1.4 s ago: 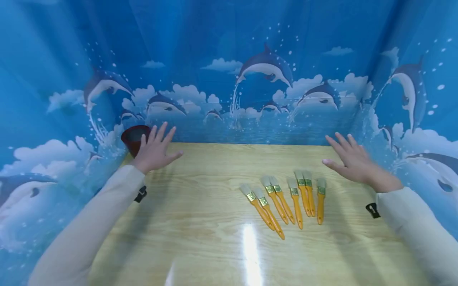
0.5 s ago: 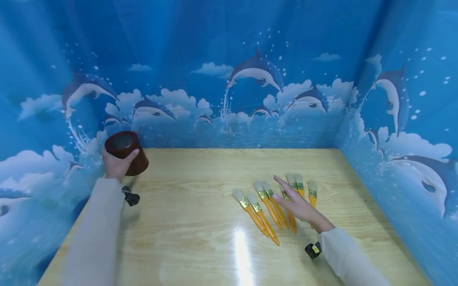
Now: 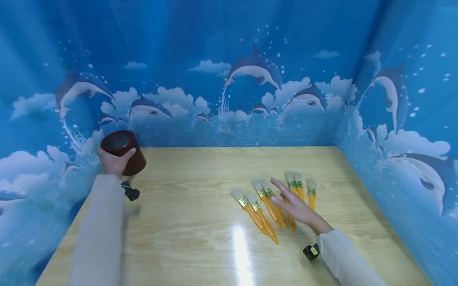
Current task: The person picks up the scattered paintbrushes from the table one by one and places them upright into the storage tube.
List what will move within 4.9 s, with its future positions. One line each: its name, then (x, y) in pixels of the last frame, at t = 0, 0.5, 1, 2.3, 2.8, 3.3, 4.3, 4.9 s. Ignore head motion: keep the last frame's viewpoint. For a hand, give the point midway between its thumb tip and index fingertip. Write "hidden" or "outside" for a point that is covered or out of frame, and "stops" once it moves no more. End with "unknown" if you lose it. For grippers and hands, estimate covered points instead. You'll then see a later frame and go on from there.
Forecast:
dark red cylindrical storage tube: (125, 153) (128, 154) (155, 155) (214, 208) stops
orange-handled paintbrush: (312, 202) (312, 202) (312, 202) (312, 202) (312, 202) (313, 202) (313, 200) (272, 168)
left hand: (114, 145) (114, 143) (144, 146) (205, 202) stops
right hand: (272, 187) (274, 188) (276, 189) (303, 184) (320, 185) (312, 193) (310, 191) (271, 159)

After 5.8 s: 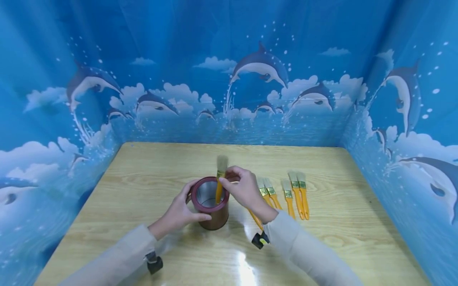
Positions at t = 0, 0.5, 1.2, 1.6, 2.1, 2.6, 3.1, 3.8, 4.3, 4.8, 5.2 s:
orange-handled paintbrush: (220, 182) (208, 196) stops
orange-handled paintbrush: (304, 195) (304, 195) (304, 195) (304, 195) (303, 195) (305, 196) (305, 195) (275, 174) (247, 165) (223, 170) (220, 180)
right hand: (219, 177) (234, 170) (286, 173) (304, 181) (303, 187) (303, 189) (304, 189) (276, 168) (247, 161) (224, 167) (220, 176)

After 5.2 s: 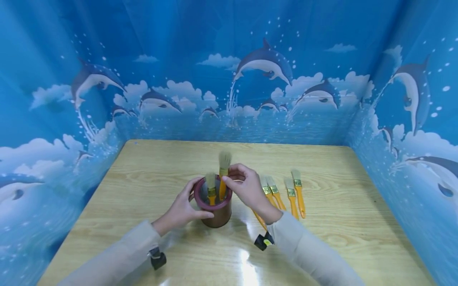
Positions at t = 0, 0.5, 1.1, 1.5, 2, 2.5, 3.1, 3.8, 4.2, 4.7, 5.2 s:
orange-handled paintbrush: (223, 178) (219, 192) stops
orange-handled paintbrush: (299, 193) (299, 193) (299, 193) (299, 193) (300, 193) (301, 193) (301, 193) (291, 179) (273, 168) (246, 161) (228, 169)
right hand: (223, 174) (247, 169) (293, 171) (303, 180) (299, 184) (297, 186) (301, 186) (291, 170) (273, 160) (249, 155) (231, 163)

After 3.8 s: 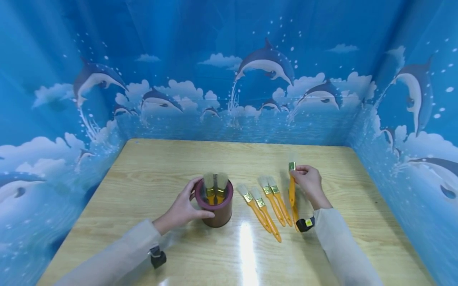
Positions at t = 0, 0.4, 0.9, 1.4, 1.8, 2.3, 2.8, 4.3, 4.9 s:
orange-handled paintbrush: (292, 180) (274, 169) (247, 162) (229, 169) (227, 176) (226, 181) (207, 194) stops
right hand: (293, 170) (274, 160) (250, 155) (232, 163) (229, 172) (228, 179) (255, 174) (292, 194) (292, 195)

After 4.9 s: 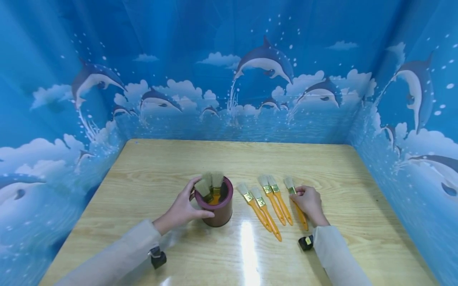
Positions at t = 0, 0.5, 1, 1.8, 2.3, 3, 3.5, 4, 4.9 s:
orange-handled paintbrush: (297, 204) (296, 199) (284, 186) (252, 169) (237, 163) (225, 181) (223, 189) stops
right hand: (293, 194) (292, 187) (282, 174) (253, 161) (238, 157) (226, 174) (246, 171) (270, 176) (277, 189)

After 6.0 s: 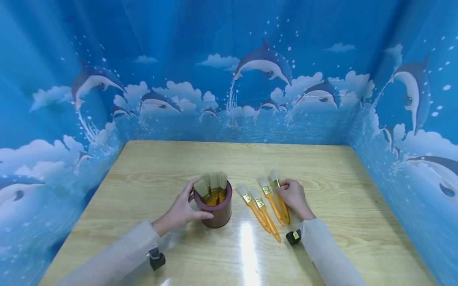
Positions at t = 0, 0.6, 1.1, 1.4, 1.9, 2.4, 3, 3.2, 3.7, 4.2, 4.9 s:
orange-handled paintbrush: (281, 196) (270, 178) (257, 169) (247, 166) (231, 173) (221, 185) (220, 194) stops
right hand: (278, 187) (268, 169) (257, 160) (248, 160) (233, 165) (223, 182) (236, 175) (247, 176) (266, 182) (268, 189) (266, 194)

